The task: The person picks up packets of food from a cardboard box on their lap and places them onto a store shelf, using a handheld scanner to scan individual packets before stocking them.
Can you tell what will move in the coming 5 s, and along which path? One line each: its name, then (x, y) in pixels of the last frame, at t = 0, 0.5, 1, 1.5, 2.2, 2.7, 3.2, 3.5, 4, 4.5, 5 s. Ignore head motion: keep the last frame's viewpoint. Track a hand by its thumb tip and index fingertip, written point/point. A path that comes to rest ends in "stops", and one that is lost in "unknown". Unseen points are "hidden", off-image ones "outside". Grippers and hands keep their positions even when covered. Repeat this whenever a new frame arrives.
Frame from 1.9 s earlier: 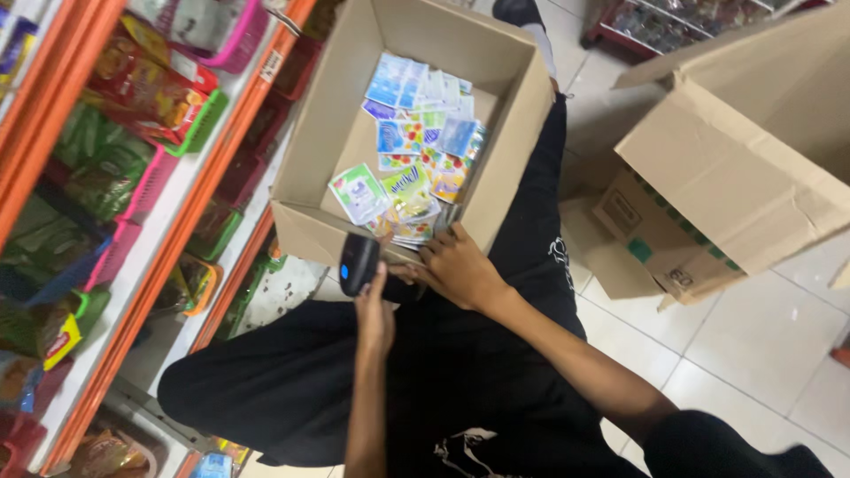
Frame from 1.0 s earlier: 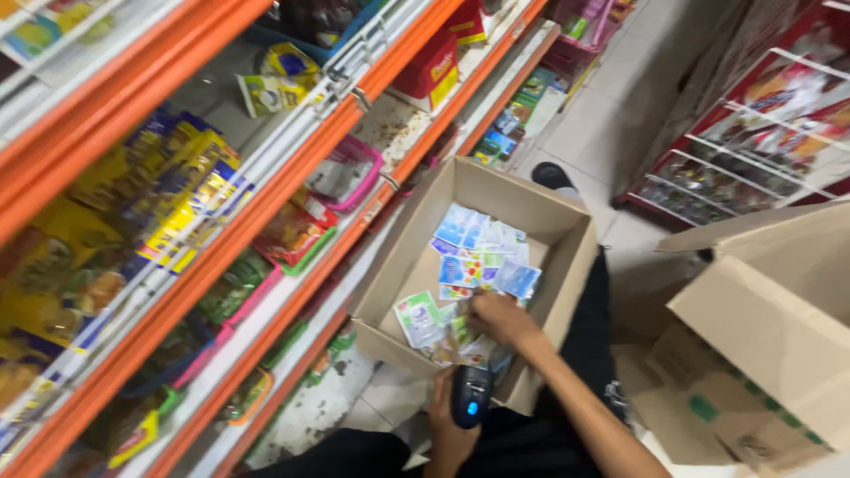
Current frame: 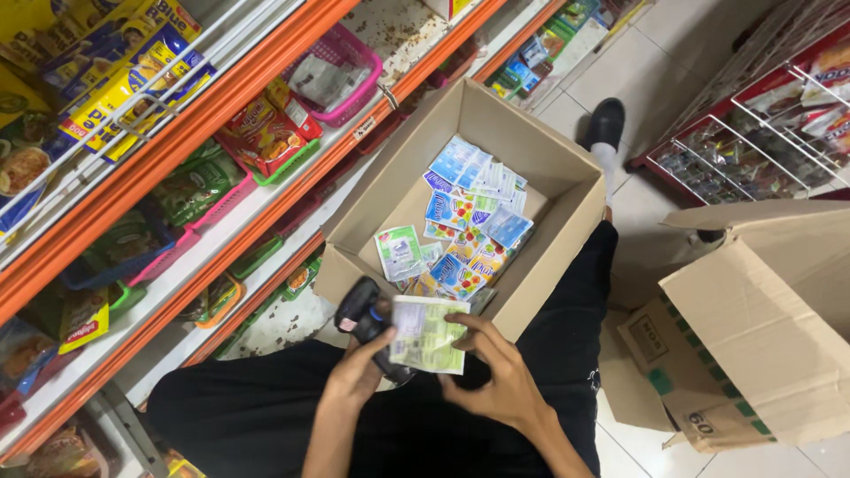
black handheld barcode scanner: (361, 308) (375, 284) (453, 338) (425, 364) (404, 360) (442, 375) (419, 379) (385, 336) (479, 330) (470, 329) (342, 310)
light green Nutrijell packet: (429, 333) (432, 394) (455, 448) (467, 477) outside outside (528, 400) (551, 327) (644, 305) (694, 340) hidden
left hand: (390, 331)/(384, 306) (411, 326)/(393, 286) (423, 363)/(434, 325) (416, 385)/(419, 353) (412, 396)/(406, 351) (426, 388)/(437, 349) (422, 398)/(421, 365) (425, 347)/(410, 333) (503, 353)/(499, 342) (490, 348)/(479, 326) (416, 324)/(395, 325)
right hand: (445, 380)/(459, 352) (447, 340)/(453, 305) (445, 363)/(469, 303) (448, 383)/(436, 365) (427, 384)/(414, 358) (467, 397)/(458, 380) (455, 397)/(446, 378) (503, 300)/(509, 287) (503, 280)/(533, 249) (500, 290)/(522, 251) (475, 305)/(459, 278)

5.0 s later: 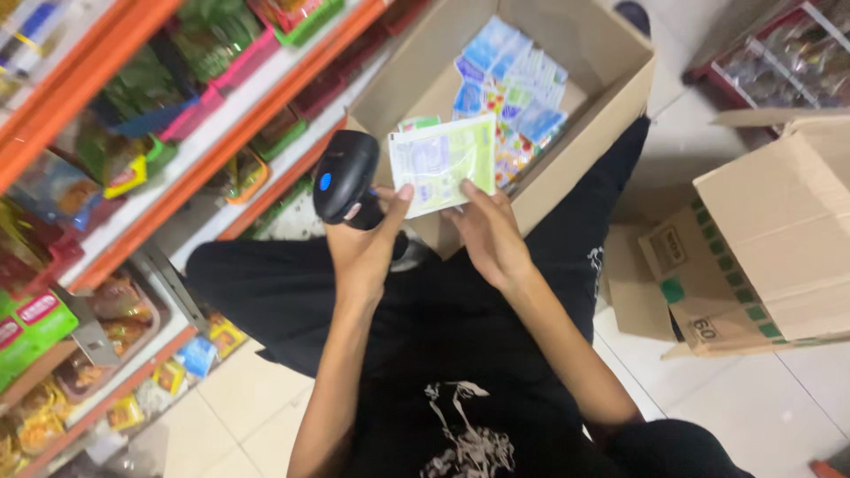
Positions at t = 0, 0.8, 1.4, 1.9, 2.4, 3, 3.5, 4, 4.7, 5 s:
black handheld barcode scanner: (345, 178) (89, 159) (45, 205) hidden hidden hidden hidden hidden hidden hidden
light green Nutrijell packet: (444, 163) (362, 214) outside hidden hidden hidden hidden hidden hidden hidden
left hand: (412, 194)/(394, 195) (209, 211)/(203, 180) (91, 222)/outside unknown
right hand: (469, 184)/(455, 164) (428, 296)/(416, 212) (607, 76)/(561, 71) unknown

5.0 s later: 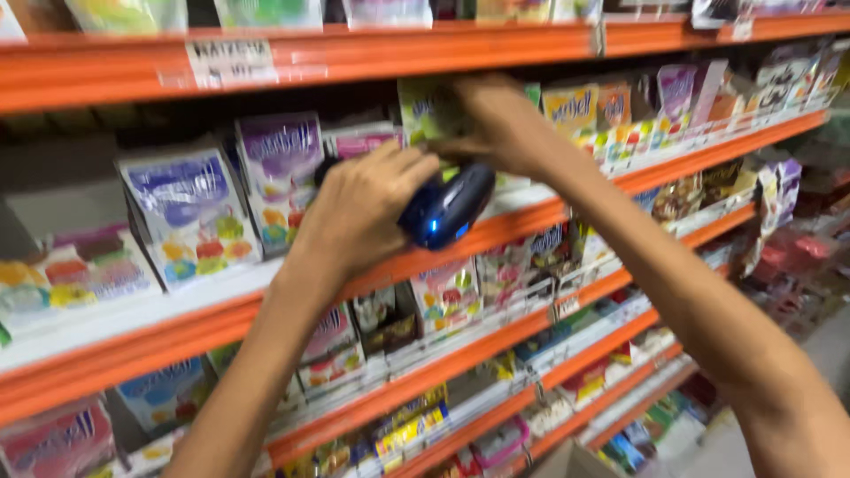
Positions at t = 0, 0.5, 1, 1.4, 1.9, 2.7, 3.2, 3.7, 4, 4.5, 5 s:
black handheld barcode scanner: (449, 204) (454, 201) (458, 211) (453, 212) (450, 207) (446, 228) outside outside outside outside outside
light green Nutrijell packet: (432, 109) (423, 113) (429, 130) (436, 122) (426, 129) (434, 159) hidden hidden hidden hidden hidden
left hand: (412, 216)/(432, 174) (414, 206)/(429, 170) (420, 215)/(436, 175) (415, 219)/(429, 178) (414, 217)/(425, 176) (424, 221)/(424, 193) outside outside outside outside outside
right hand: (434, 149)/(443, 84) (431, 153)/(415, 73) (452, 164)/(448, 108) (451, 168)/(463, 120) (448, 171)/(429, 142) (537, 199)/(543, 132) outside outside outside outside outside

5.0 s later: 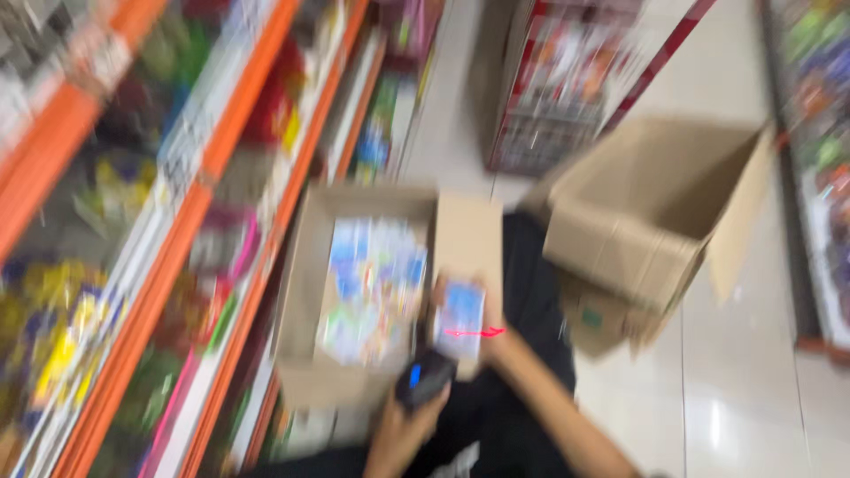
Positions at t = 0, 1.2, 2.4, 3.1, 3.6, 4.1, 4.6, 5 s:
black handheld barcode scanner: (424, 380) (453, 302) (323, 375) outside outside outside outside outside
blue Nutrijell packet: (460, 319) (489, 308) (400, 358) outside outside outside outside outside
left hand: (442, 387)/(427, 375) (450, 324)/(449, 294) (363, 364)/(340, 365) outside outside outside outside outside
right hand: (480, 270)/(441, 288) (524, 277)/(489, 287) (413, 360)/(401, 342) (40, 299)/(13, 270) outside unknown

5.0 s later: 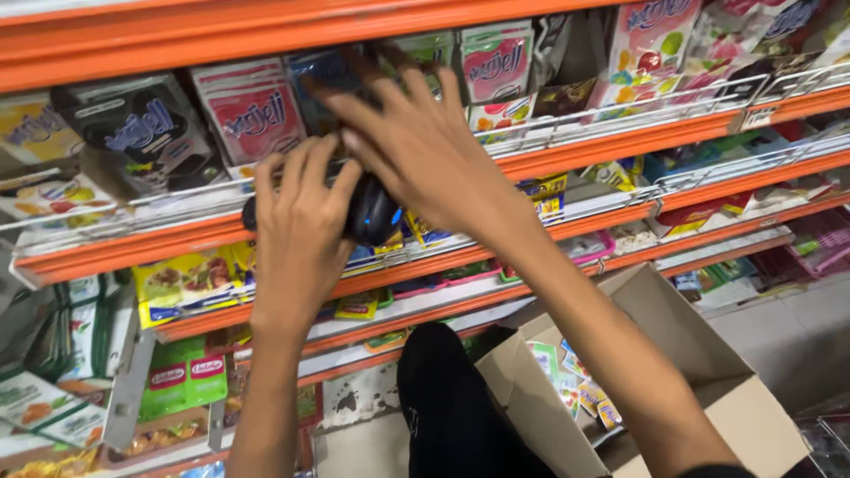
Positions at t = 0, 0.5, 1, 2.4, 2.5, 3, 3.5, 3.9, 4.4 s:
black handheld barcode scanner: (371, 210) (465, 304) (627, 399) (596, 331) (596, 322) (588, 364) (609, 382) (641, 445) (659, 441)
blue Nutrijell packet: hidden hidden (698, 356) (675, 397) (678, 393) (683, 444) (705, 436) (721, 445) (718, 408)
left hand: (338, 221)/(351, 164) (467, 289)/(462, 274) (614, 405)/(631, 388) (635, 370)/(625, 334) (635, 371)/(627, 336) (622, 371)/(614, 339) (633, 411)/(624, 381) outside (683, 475)/(669, 471)
right hand: (355, 135)/(335, 94) (602, 412)/(589, 380) (643, 408)/(638, 376) (676, 408)/(666, 389) (682, 409)/(671, 387) (684, 436)/(674, 429) (710, 430)/(699, 420) (716, 477)/(749, 463) (715, 439)/(739, 438)

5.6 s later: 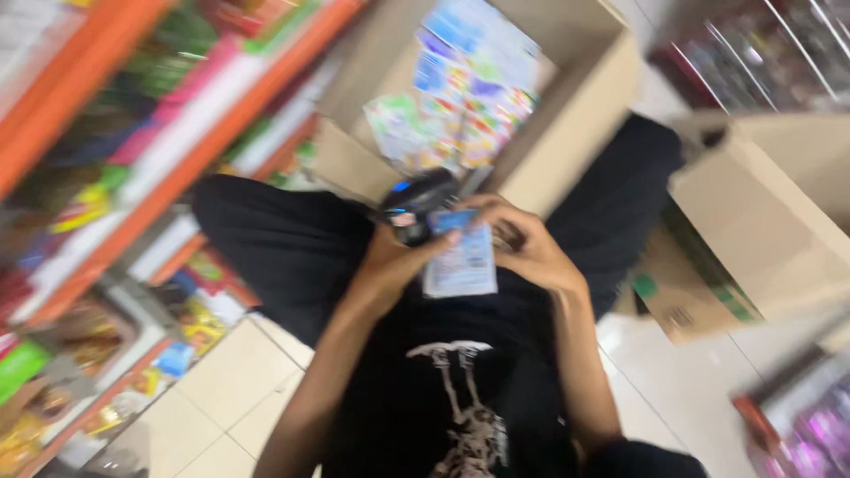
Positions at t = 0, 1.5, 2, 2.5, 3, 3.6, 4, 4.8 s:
black handheld barcode scanner: (417, 200) outside outside outside outside outside (55, 228) (404, 173)
left hand: (452, 240)/(434, 195) outside outside outside outside outside (131, 190)/(57, 175) (411, 189)/(408, 171)

